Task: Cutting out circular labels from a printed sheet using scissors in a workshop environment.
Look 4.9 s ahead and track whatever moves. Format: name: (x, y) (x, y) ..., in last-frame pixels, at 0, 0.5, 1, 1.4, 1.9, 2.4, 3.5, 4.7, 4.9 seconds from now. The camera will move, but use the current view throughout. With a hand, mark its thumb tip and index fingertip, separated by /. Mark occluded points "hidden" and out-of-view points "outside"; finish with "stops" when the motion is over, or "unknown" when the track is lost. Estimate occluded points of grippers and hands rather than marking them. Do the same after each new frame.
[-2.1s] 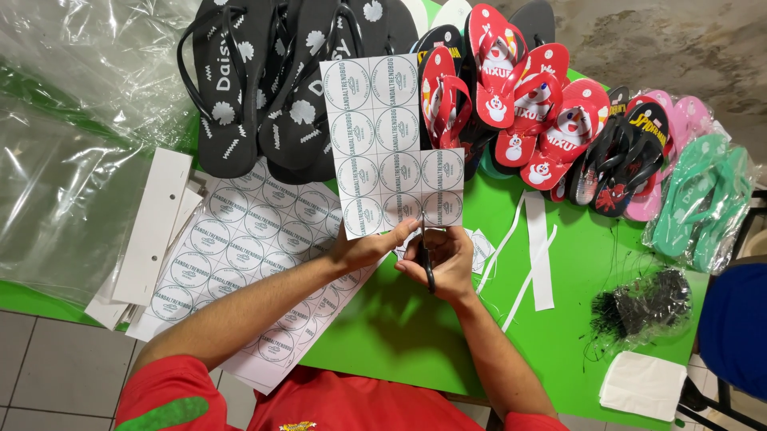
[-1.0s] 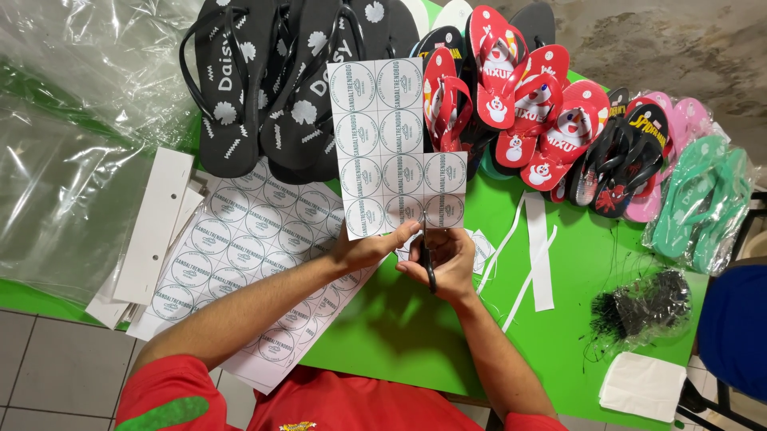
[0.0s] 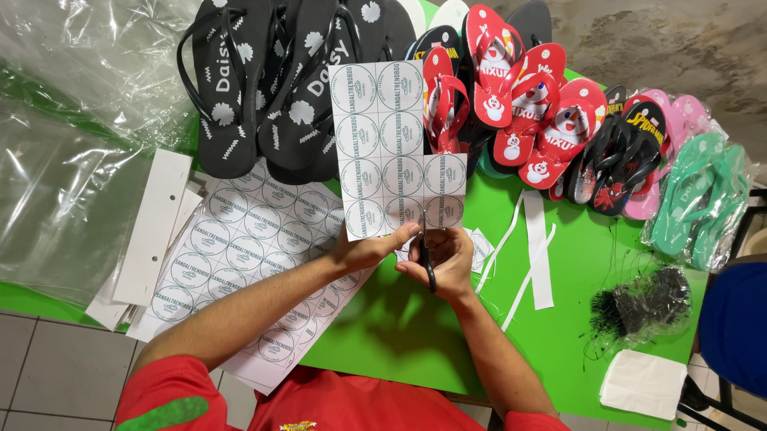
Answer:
left hand: (420, 220)/(413, 228) (419, 218)/(410, 227) (419, 215)/(409, 226) (429, 229)/(418, 243) (427, 228)/(417, 243) (427, 228)/(413, 243) (432, 229)/(422, 242) (427, 238)/(418, 244) (427, 238)/(417, 244)
right hand: (396, 264)/(418, 223) (396, 262)/(419, 224) (397, 261)/(419, 219) (396, 263)/(420, 227) (397, 260)/(420, 230) (397, 259)/(419, 234) stops

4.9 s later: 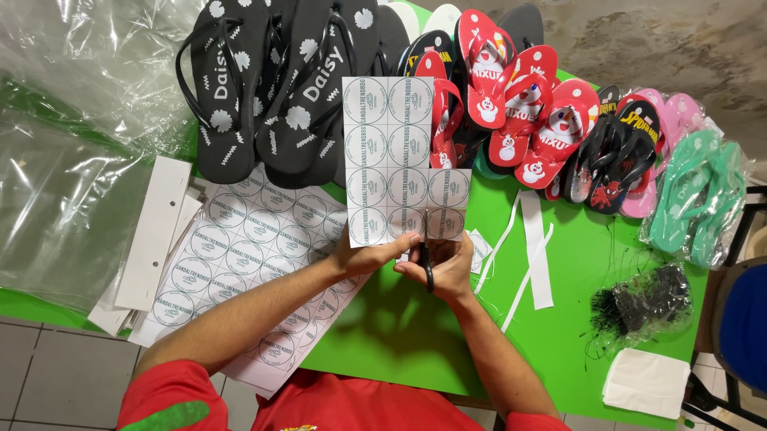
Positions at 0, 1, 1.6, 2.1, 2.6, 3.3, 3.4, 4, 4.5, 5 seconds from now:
printed sheet of round labels: (388, 164) (389, 164) (389, 164) (386, 162) (360, 156) (368, 163) (376, 167) (406, 189) (390, 181) (391, 182)
black-handled scissors: (427, 256) (427, 256) (427, 255) (427, 257) (428, 263) (451, 270) (461, 249) (497, 219) (466, 253) (448, 256)
small square paper label: hidden (446, 225) (446, 227) (446, 230) (432, 234) hidden hidden hidden hidden hidden
left hand: (423, 240)/(413, 246) (426, 238)/(417, 245) (425, 235)/(418, 239) (423, 230)/(415, 236) (410, 214)/(394, 208) (413, 231)/(396, 204) (418, 239)/(407, 210) (405, 229)/(408, 233) (394, 222)/(396, 220) (392, 223)/(396, 221)
right hand: (393, 265)/(420, 240) (394, 263)/(421, 239) (395, 261)/(421, 239) (395, 265)/(420, 243) (402, 270)/(408, 262) (422, 293)/(430, 247) (427, 252)/(451, 224) (467, 213)/(494, 196) (435, 267)/(449, 233) (422, 267)/(435, 241)

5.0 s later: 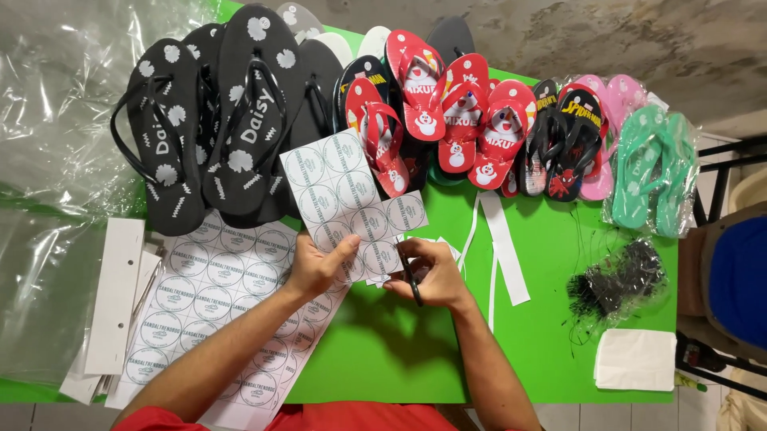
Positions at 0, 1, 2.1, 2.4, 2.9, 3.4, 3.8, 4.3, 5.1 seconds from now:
left hand: (351, 247)/(355, 244) (360, 247)/(361, 240) (360, 245)/(361, 242) (359, 242)/(361, 238) (358, 249)/(355, 236) (359, 244)/(354, 226) (360, 246)/(358, 228) (359, 249)/(359, 233) (357, 256)/(358, 248)

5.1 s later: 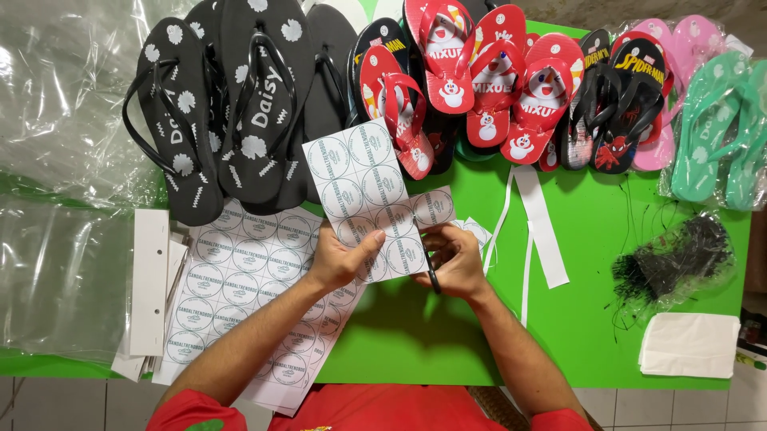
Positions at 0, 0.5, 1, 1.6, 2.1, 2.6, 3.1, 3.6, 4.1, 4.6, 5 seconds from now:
left hand: (380, 241)/(381, 232) (387, 238)/(389, 224) (386, 238)/(389, 222) (386, 239)/(389, 224) (388, 235)/(391, 219) (390, 243)/(393, 230) stops
right hand: (408, 274)/(419, 233) (401, 276)/(410, 244) (401, 273)/(410, 239) (397, 273)/(414, 248) (400, 273)/(414, 243) (391, 265)/(416, 244) (396, 262)/(416, 245) (394, 263)/(414, 241) (395, 263)/(416, 236) (393, 265)/(414, 234) (399, 258)/(417, 230)

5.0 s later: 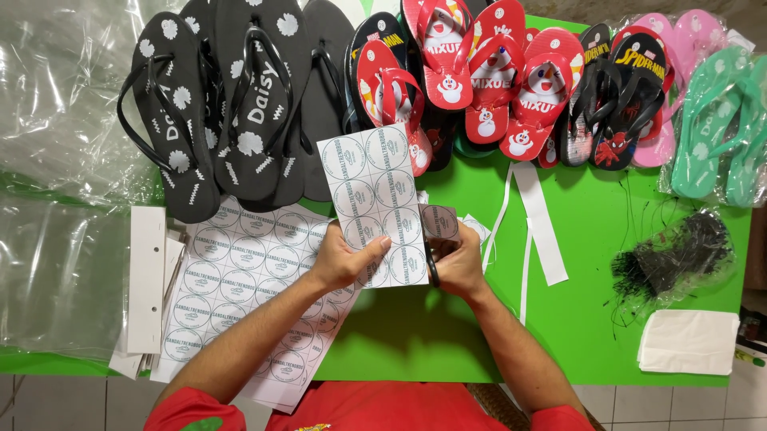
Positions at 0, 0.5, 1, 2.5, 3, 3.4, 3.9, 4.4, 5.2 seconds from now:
printed sheet of round labels: (373, 207) (353, 195) (356, 193) (435, 196) (402, 177) (394, 173) (389, 187) (391, 194) (392, 192)
black-handled scissors: (430, 259) (431, 256) (425, 270) (506, 218) (459, 229) (428, 271) (415, 270) stops
small square paper label: (439, 223) (421, 221) hidden hidden hidden hidden hidden hidden hidden
left hand: (387, 233)/(393, 229) (368, 235)/(374, 226) (380, 230)/(380, 225) (372, 267)/(403, 230) (367, 225)/(366, 231) (362, 220)/(362, 228) (379, 220)/(375, 223) stops
right hand: (397, 256)/(414, 227) (409, 273)/(413, 266) (412, 297)/(415, 288) (478, 212)/(504, 205) (424, 236)/(449, 215) (408, 304)/(404, 268) (392, 295)/(388, 250) stops

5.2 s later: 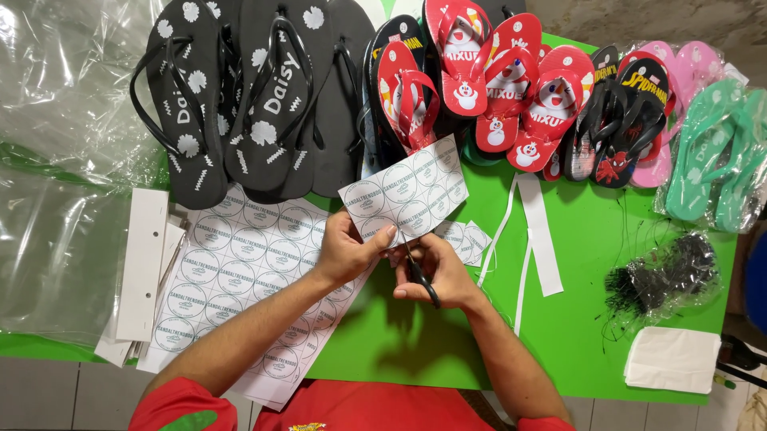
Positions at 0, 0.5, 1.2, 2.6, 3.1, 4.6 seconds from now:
right hand: (392, 294)/(394, 257) (392, 292)/(394, 255) (392, 293)/(393, 256) (393, 292)/(396, 256) (391, 293)/(398, 249) (391, 286)/(395, 240)

